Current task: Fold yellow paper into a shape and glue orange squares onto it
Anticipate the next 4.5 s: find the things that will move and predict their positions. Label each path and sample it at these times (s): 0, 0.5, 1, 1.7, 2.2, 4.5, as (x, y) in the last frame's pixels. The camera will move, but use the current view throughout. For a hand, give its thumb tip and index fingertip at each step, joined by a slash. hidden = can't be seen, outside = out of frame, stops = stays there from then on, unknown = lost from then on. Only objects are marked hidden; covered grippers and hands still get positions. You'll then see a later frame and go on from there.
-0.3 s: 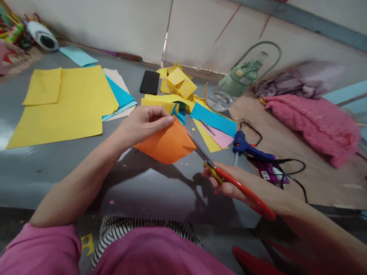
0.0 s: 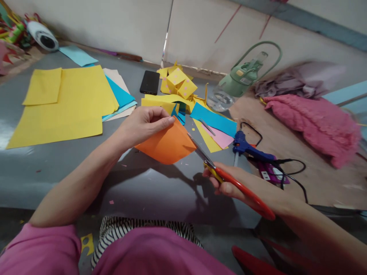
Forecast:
orange paper sheet: (168, 142) (168, 143) (168, 143) (168, 143) (169, 143) (172, 157)
left hand: (177, 118)/(169, 127) (177, 119)/(168, 128) (177, 120)/(168, 128) (177, 119)/(168, 129) (177, 120)/(168, 128) (180, 129)/(172, 139)
right hand: (215, 186)/(206, 180) (212, 183)/(208, 181) (211, 184)/(210, 183) (214, 185)/(214, 183) (215, 187)/(215, 184) (209, 181)/(209, 182)

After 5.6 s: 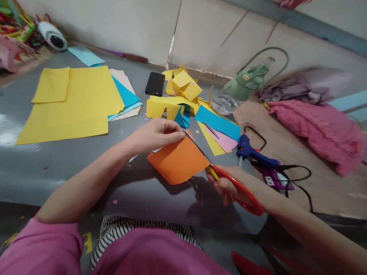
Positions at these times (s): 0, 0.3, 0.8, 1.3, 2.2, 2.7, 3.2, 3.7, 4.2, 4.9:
orange paper sheet: (178, 160) (157, 136) (117, 132) stops
red and yellow scissors: (214, 169) (212, 166) (202, 145) (199, 144) (205, 137) (205, 146) (202, 147) stops
narrow orange paper strip: hidden (178, 159) (178, 159) (183, 157) (181, 119) (174, 112) (174, 114) stops
left hand: (187, 136)/(178, 144) (158, 115)/(152, 122) (179, 139)/(178, 138) (175, 152)/(174, 152) (186, 126)/(179, 126) (182, 117)/(173, 120) (183, 118)/(173, 122) stops
right hand: (211, 180)/(212, 185) (200, 179)/(215, 177) (197, 151)/(207, 150) (193, 148)/(202, 145) (193, 144)/(197, 142) (204, 156)/(197, 158) (212, 159)/(201, 163) (209, 159)/(200, 163) stops

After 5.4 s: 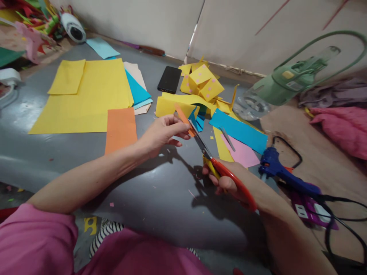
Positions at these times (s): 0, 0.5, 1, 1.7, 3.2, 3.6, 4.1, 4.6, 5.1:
narrow orange paper strip: (185, 121) (185, 122) (187, 123) (189, 125) (192, 131) (188, 130) (190, 127) (193, 126) (196, 135)
left hand: (194, 124)/(186, 127) (193, 126)/(184, 129) (195, 128)/(185, 130) (195, 131)/(187, 133) (192, 124)/(186, 129) (190, 124)/(183, 128) (191, 121)/(184, 124) (192, 119)/(184, 123) (201, 132)/(191, 136)
right hand: (211, 177)/(205, 177) (215, 178)/(205, 178) (206, 178)/(205, 177) (205, 179)/(205, 177) (204, 176)/(206, 176) (203, 175)/(208, 178) (208, 176)/(203, 175) (217, 178)/(204, 176) (212, 178)/(204, 176)

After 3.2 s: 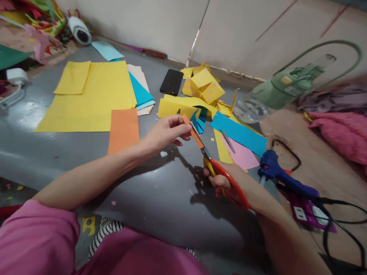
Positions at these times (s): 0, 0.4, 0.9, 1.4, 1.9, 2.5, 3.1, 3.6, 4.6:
red and yellow scissors: (210, 162) (212, 161) (212, 162) (212, 162) (212, 162) (212, 162) (211, 161) (200, 166) (190, 175)
narrow orange paper strip: (193, 132) (190, 131) (191, 128) (194, 127) (198, 136) (198, 136) (198, 136) (189, 115) (204, 148)
left hand: (193, 126)/(188, 130) (192, 126)/(185, 129) (193, 123)/(186, 126) (194, 121)/(186, 125) (202, 134)/(193, 137) (202, 136)/(193, 138) (202, 134)/(191, 137) (190, 109)/(179, 116) (202, 149)/(200, 151)
right hand: (205, 177)/(206, 177) (204, 175)/(209, 178) (209, 177)/(204, 175) (217, 178)/(205, 177) (213, 178)/(205, 177) (211, 177)/(204, 177) (212, 176)/(204, 177) (197, 177)/(200, 168) (199, 152)/(205, 158)

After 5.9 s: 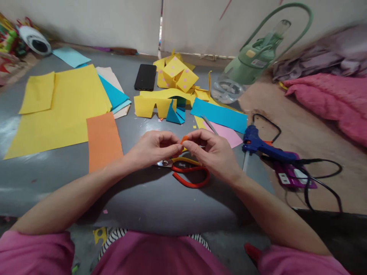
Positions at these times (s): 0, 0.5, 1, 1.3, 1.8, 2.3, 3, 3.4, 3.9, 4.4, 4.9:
narrow orange paper strip: (184, 141) (185, 141) (185, 141) (184, 144) (182, 137) (182, 139) (177, 135) (180, 141) (183, 143) stops
left hand: (185, 146)/(181, 152) (186, 146)/(180, 152) (186, 146)/(180, 152) (183, 148)/(179, 153) (177, 134)/(173, 140) (184, 135)/(177, 140) (182, 135)/(174, 141) (188, 144)/(176, 146) (185, 146)/(181, 147) stops
right hand: (181, 141)/(182, 142) (183, 141)/(184, 143) (183, 139)/(185, 145) (183, 140)/(185, 143) (188, 137)/(190, 141) (185, 139)/(189, 144) (186, 141)/(184, 140) (186, 149)/(181, 152) (182, 145)/(184, 146) (182, 144)/(186, 143) (182, 143)/(185, 144)

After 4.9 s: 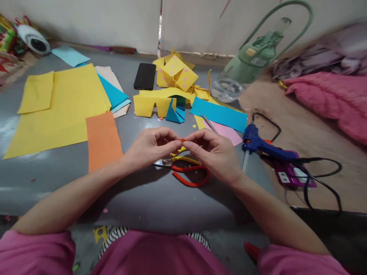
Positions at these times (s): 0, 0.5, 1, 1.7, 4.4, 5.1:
narrow orange paper strip: (182, 141) (182, 141) (182, 142) (182, 140) (161, 111) (163, 111)
left hand: (186, 145)/(181, 146) (184, 144)/(180, 147) (182, 142)/(177, 147) (183, 142)/(180, 142) (162, 105)/(166, 116) (163, 106)/(165, 118)

